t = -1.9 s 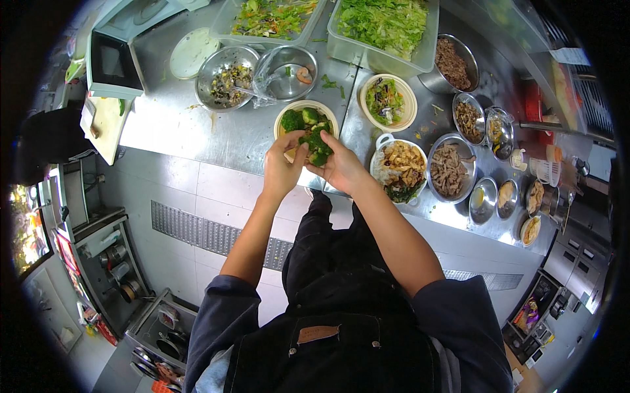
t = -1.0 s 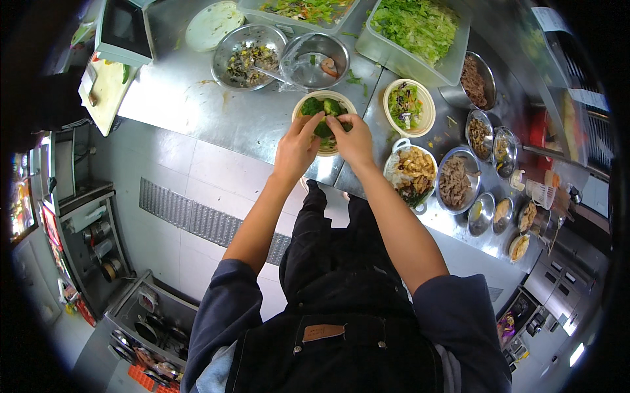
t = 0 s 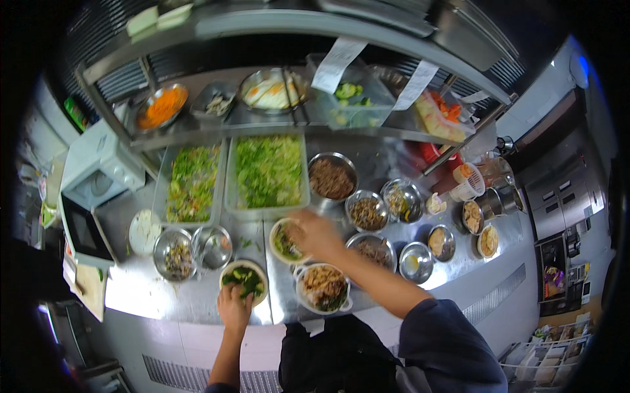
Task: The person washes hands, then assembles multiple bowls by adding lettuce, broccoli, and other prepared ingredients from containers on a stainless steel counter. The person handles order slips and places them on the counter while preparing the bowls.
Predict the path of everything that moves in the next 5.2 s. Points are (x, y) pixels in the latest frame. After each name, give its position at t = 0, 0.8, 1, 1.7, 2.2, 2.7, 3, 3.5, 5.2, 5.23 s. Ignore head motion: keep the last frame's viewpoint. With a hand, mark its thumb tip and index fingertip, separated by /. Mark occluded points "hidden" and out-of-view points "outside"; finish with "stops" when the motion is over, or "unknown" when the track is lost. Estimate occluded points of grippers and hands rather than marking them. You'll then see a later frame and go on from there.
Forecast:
broccoli floret: hidden hidden hidden (501, 161) (505, 189) (326, 256) (263, 286) (255, 285) hidden hidden
broccoli floret: hidden hidden hidden hidden (327, 88) (284, 246) (240, 298) (244, 293) hidden hidden
left hand: (252, 295)/(243, 288) (328, 97)/(324, 91) (321, 94)/(313, 88) (316, 101)/(315, 91) (334, 95)/(323, 78) (270, 245)/(276, 243) (242, 297)/(235, 294) (249, 293)/(237, 294) (265, 338)/(265, 338) (262, 343)/(262, 342)
right hand: (295, 227)/(293, 217) (343, 92)/(344, 86) (346, 92)/(351, 79) (487, 174)/(491, 137) (503, 225)/(514, 170) (330, 267)/(316, 249) (263, 281)/(254, 273) (254, 277)/(242, 272) (325, 86)/(321, 80) (325, 86)/(321, 79)

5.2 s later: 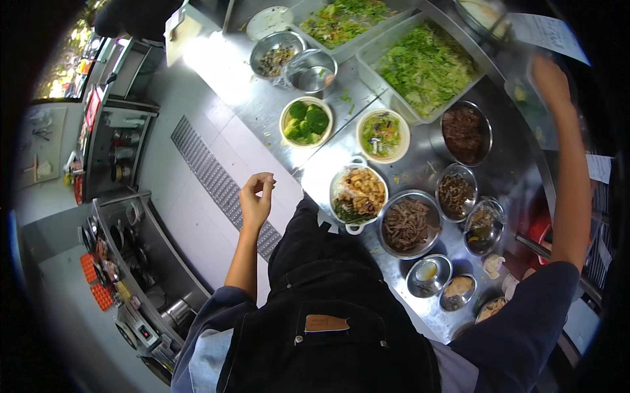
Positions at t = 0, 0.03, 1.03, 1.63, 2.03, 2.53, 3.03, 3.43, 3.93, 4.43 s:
broccoli floret: hidden hidden hidden hidden hidden hidden (354, 120) (313, 129) (297, 123) hidden
small broccoli floret: hidden hidden hidden hidden hidden hidden hidden (276, 113) (278, 120) (276, 220)
left hand: (272, 177)/(274, 177) (266, 178)/(268, 177) (295, 132)/(299, 111) (300, 146)/(303, 136) (289, 143)/(284, 121) (287, 131)/(285, 125) (283, 115)/(284, 109) (285, 112)/(289, 107) (284, 117)/(286, 111) (277, 210)/(279, 215)
right hand: (534, 70)/(534, 62) (534, 70)/(535, 62) (303, 133)/(311, 116) (308, 149)/(303, 134) (552, 96)/(558, 91) (563, 108)/(573, 105) (367, 119)/(362, 112) (318, 126)/(316, 125) (298, 123)/(303, 119) (318, 241)/(323, 230)

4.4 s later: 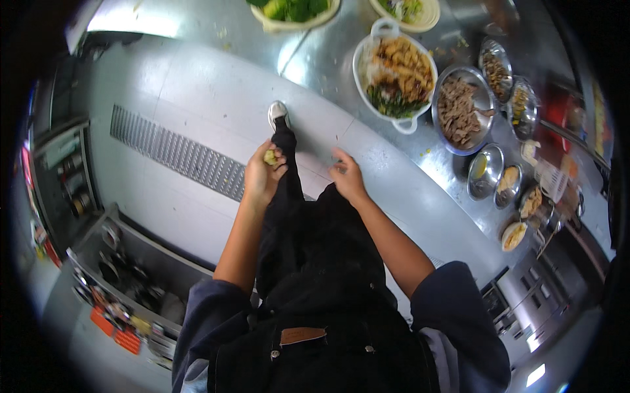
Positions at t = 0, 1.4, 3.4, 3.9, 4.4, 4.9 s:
stainless steel fridge door: hidden (376, 116) (256, 131) (256, 131) (256, 131) (310, 159)
small clear tub of broccoli: hidden hidden (460, 83) (445, 122) (419, 176) (410, 287)
small broccoli floret: (271, 156) hidden hidden hidden (182, 241) hidden
left hand: (268, 141)/(272, 148) (296, 253)/(300, 254) unknown
right hand: (333, 165)/(333, 149) (431, 170)/(430, 165) (480, 93)/(484, 91) (454, 125)/(459, 124) (408, 204)/(412, 208) (397, 310)/(404, 312)

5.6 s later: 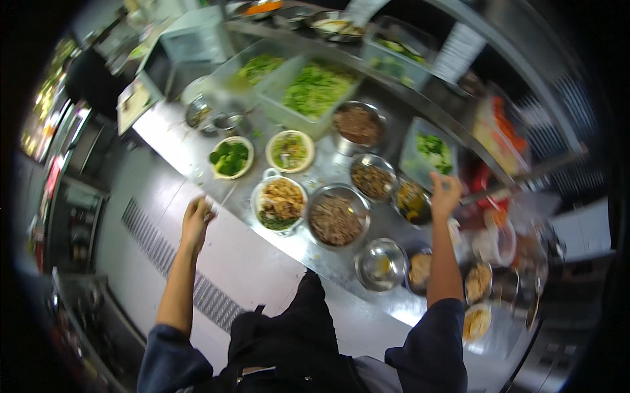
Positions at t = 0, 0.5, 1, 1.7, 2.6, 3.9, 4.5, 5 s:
paper bowl of mixed salad: (289, 151) (289, 151) (289, 151) (289, 151) (292, 149) (319, 99) (334, 82) (327, 102)
small clear tub of broccoli: (430, 154) (415, 135) (409, 127) stops
small broccoli floret: hidden (231, 146) (224, 150) (215, 157) stops
large dark broccoli floret: hidden hidden hidden (392, 50) (312, 142) (316, 106) (333, 86) (327, 107)
broccoli floret: hidden hidden hidden hidden hidden (391, 65) (363, 70) (338, 89)
left hand: (206, 200)/(208, 197) (235, 143)/(232, 137) (231, 155)/(236, 152) (243, 189)/(243, 186) (279, 161)/(274, 155) (296, 120)/(307, 109) (317, 98)/(324, 92) (312, 116)/(318, 109)
right hand: (433, 174)/(441, 182) (417, 162)/(423, 161) (415, 164)/(422, 159) (389, 59)/(394, 42) (322, 138)/(324, 131) (389, 73)/(388, 62) (361, 72)/(362, 65) (338, 92)/(344, 87)

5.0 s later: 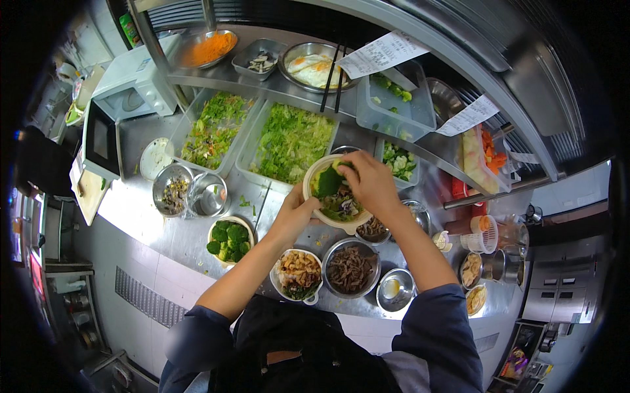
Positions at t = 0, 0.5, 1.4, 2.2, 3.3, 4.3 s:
paper bowl of mixed salad: (338, 192) (327, 191) (341, 178) (341, 194) (326, 179) (344, 168)
large dark broccoli floret: (328, 182) (310, 183) (327, 169) (326, 193) (312, 174) (333, 160)
broccoli floret: (342, 167) (328, 172) (343, 157) hidden (326, 160) (344, 145)
broccoli floret: hidden hidden (397, 91) (335, 180) (298, 186) (322, 171)
left hand: (317, 201)/(316, 182) (295, 204)/(298, 184) (317, 188)/(318, 172) (330, 207)/(320, 183) (302, 197)/(299, 177) (329, 180)/(322, 164)
right hand: (342, 171)/(346, 162) (368, 94)/(360, 76) (390, 106)/(388, 92) (339, 192)/(340, 175) (382, 80)/(372, 64) (360, 141)/(356, 142)

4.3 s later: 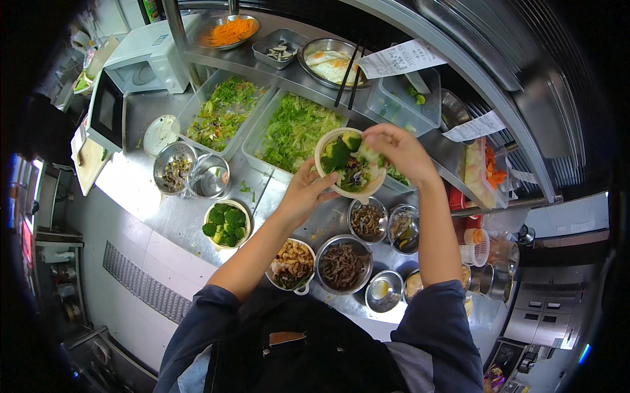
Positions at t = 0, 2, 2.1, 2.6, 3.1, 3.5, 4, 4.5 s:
paper bowl of mixed salad: (350, 163) (342, 170) (340, 172) (334, 175) (334, 171) (338, 170) (344, 181) (330, 186)
large dark broccoli floret: (340, 154) (333, 158) (331, 161) (324, 164) (324, 160) (329, 158) (336, 168) (321, 175)
broccoli floret: (352, 141) (352, 148) (349, 150) (340, 154) (338, 150) (344, 148) (355, 157) (338, 165)
broccoli floret: (328, 164) (317, 169) (315, 172) (308, 176) (309, 172) (313, 170) (318, 179) (304, 184)
broccoli florets: (370, 153) (338, 192) (340, 192) (331, 194) (332, 190) (338, 189) (341, 204) (325, 205)
broccoli floret: hidden hidden hidden hidden hidden (419, 100) (373, 196) (350, 197)
left hand: (334, 174)/(328, 158) (319, 179)/(322, 161) (316, 180)/(319, 165) (311, 184)/(311, 167) (312, 180)/(312, 165) (317, 179)/(316, 162) (321, 190)/(323, 171) (305, 193)/(307, 177)
right hand: (370, 139)/(365, 140) (358, 190)/(346, 177) (362, 185)/(352, 170) (402, 96)/(399, 94) (404, 99)/(404, 91) (421, 113)/(419, 95) (380, 213)/(372, 185) (419, 105)/(415, 100)

